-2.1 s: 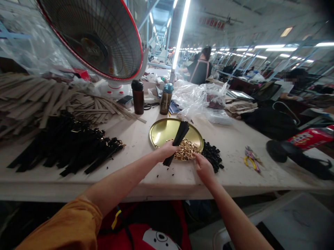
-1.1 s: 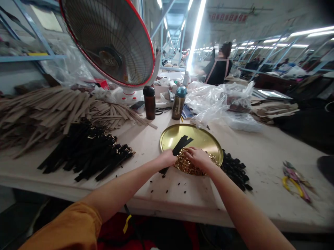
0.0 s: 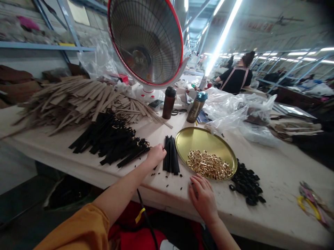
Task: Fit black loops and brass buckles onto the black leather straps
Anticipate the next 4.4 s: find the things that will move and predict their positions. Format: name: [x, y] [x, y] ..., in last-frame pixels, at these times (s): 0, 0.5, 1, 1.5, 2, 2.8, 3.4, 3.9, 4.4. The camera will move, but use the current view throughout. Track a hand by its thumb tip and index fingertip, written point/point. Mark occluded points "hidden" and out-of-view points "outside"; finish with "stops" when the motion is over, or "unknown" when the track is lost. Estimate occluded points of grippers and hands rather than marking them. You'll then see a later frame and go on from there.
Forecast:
black leather strap: hidden [178, 201] [182, 198] [178, 187] [180, 200] [183, 200] [182, 215] [176, 214] [173, 205]
small black loop: hidden hidden hidden hidden hidden [236, 185] [207, 193] [200, 193] [190, 198]
left hand: [165, 150]/[165, 151] [182, 202]/[182, 201] [171, 201]/[174, 198] [180, 177]/[181, 180] [189, 195]/[193, 192] [193, 197]/[195, 196] [197, 206]/[201, 208] [187, 207]/[192, 208] [185, 200]/[184, 207]
right hand: [192, 187]/[190, 179] [203, 186]/[202, 188] [212, 195]/[212, 194] [187, 217]/[189, 220] [216, 175]/[215, 175] [239, 190]/[239, 187] [207, 194]/[206, 191] [200, 193]/[201, 191] [193, 198]/[191, 191]

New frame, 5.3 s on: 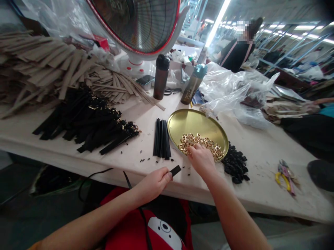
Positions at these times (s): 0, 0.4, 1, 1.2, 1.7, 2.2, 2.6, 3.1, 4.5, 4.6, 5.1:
black leather strap: [164, 179] [163, 171] [159, 178] [162, 183] [161, 187] [161, 189] [160, 186] [161, 189] [171, 190] stops
brass buckle: hidden [192, 147] [172, 181] [175, 185] [173, 189] [175, 191] [174, 188] [173, 190] [178, 185] [176, 186] [173, 188]
left hand: [172, 173]/[169, 182] [172, 166]/[171, 172] [172, 181]/[169, 183] [175, 186]/[172, 190] [176, 190]/[169, 193] [174, 191]/[170, 195] [171, 186]/[170, 190] [172, 194]/[169, 197] [175, 194]/[173, 199] [176, 192]/[173, 199] [173, 193]/[171, 198]
right hand: [191, 152]/[189, 152] [190, 148]/[190, 151] [174, 185]/[175, 181] [177, 185]/[178, 180] [175, 197]/[176, 195] [178, 196]/[179, 195] [178, 191]/[179, 189] [174, 196]/[173, 196] [180, 187]/[182, 185] [179, 189]/[179, 188] [177, 189]/[176, 189]

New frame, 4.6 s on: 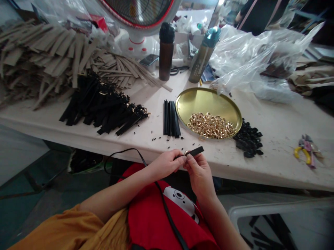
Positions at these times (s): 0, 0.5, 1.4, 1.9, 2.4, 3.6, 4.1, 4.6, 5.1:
black leather strap: [182, 157] [181, 157] [181, 148] [183, 143] [181, 149] [184, 147] [183, 140] [185, 148] [187, 154]
brass buckle: [186, 153] [184, 156] [186, 146] [188, 142] [185, 146] hidden hidden hidden hidden
left hand: [186, 158]/[184, 164] [184, 160]/[182, 164] [188, 148]/[182, 153] [191, 143]/[185, 149] [188, 150]/[183, 155] [187, 148]/[190, 143] [187, 139]/[185, 144] [189, 148]/[186, 154] [190, 154]/[187, 160]
right hand: [189, 155]/[189, 155] [187, 156]/[186, 157] [188, 148]/[188, 146] [192, 145]/[191, 143] [191, 152]/[191, 148] [188, 148]/[186, 150] [220, 145]/[219, 142] [240, 145]/[241, 144] [238, 145]/[239, 143]

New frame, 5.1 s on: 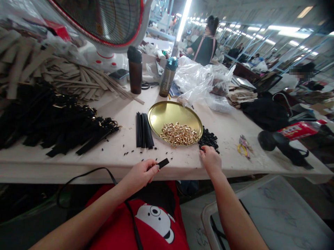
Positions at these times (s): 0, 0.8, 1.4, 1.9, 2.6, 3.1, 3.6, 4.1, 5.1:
black leather strap: [157, 167] [162, 164] [152, 168] [146, 165] [150, 169] [150, 174] [147, 177] [147, 175] [153, 181]
brass buckle: hidden hidden hidden hidden [155, 166] [154, 172] [157, 174] [163, 171] [165, 177]
small black loop: [201, 148] [195, 155] [161, 169] [160, 162] [161, 163] [157, 173] [153, 177] [154, 173] [156, 181]
left hand: [160, 167]/[158, 173] [163, 164]/[162, 170] [155, 168]/[156, 171] [150, 165]/[152, 167] [155, 169]/[157, 165] [153, 175]/[150, 178] [152, 178]/[149, 178] [152, 179]/[155, 170] [155, 183]/[157, 183]
right hand: [201, 151]/[202, 149] [193, 155]/[194, 153] [161, 167]/[160, 167] [162, 162]/[162, 163] [161, 162]/[161, 163] [160, 170]/[158, 170] [156, 175]/[155, 177] [152, 172]/[154, 169] [157, 175]/[159, 177]

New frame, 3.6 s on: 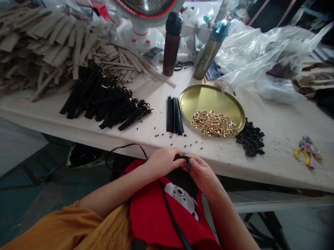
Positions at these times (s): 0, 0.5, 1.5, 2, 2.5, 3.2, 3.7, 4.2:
black leather strap: [180, 158] [180, 159] [184, 163] [183, 162] [183, 162] [183, 166] [179, 164] [180, 163]
brass buckle: [192, 158] [197, 159] [197, 162] [198, 163] [199, 165] [199, 165] [195, 164] [196, 163]
small black loop: [187, 160] [187, 157] [188, 164] [187, 162] [188, 163] [188, 167] [184, 165] [184, 162]
left hand: [186, 161]/[181, 160] [186, 162]/[187, 154] [186, 166]/[188, 166] [186, 166]/[189, 162] [186, 166]/[183, 172] [186, 166]/[179, 174] [185, 170]/[180, 173] [186, 167]/[178, 173]
right hand: [191, 159]/[189, 160] [185, 155]/[186, 153] [190, 159]/[190, 161] [190, 159]/[189, 160] [191, 161]/[190, 161] [192, 164]/[190, 165] [188, 160]/[185, 163] [189, 158]/[185, 161]

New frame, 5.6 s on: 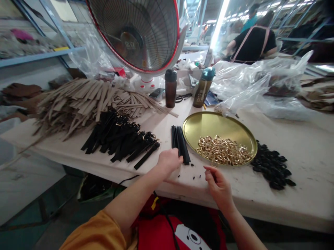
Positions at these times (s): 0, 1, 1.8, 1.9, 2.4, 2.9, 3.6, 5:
black leather strap: [174, 142] [189, 188] [192, 187] [193, 186] [190, 193] [189, 197] [195, 201] [195, 189]
small black loop: hidden hidden hidden hidden hidden hidden [273, 173] [199, 187]
left hand: [181, 156]/[177, 157] [189, 174]/[190, 176] [205, 176]/[207, 177] [206, 177]/[208, 177] [204, 183]/[205, 182] [204, 187]/[205, 187] [206, 194]/[210, 193] [197, 186]/[198, 184]
right hand: [206, 172]/[203, 168] [196, 220]/[198, 226] [266, 170]/[264, 166] [260, 169]/[261, 167] [274, 172]/[272, 172] [288, 183]/[282, 177] [273, 171]/[273, 171] [200, 189]/[198, 186]

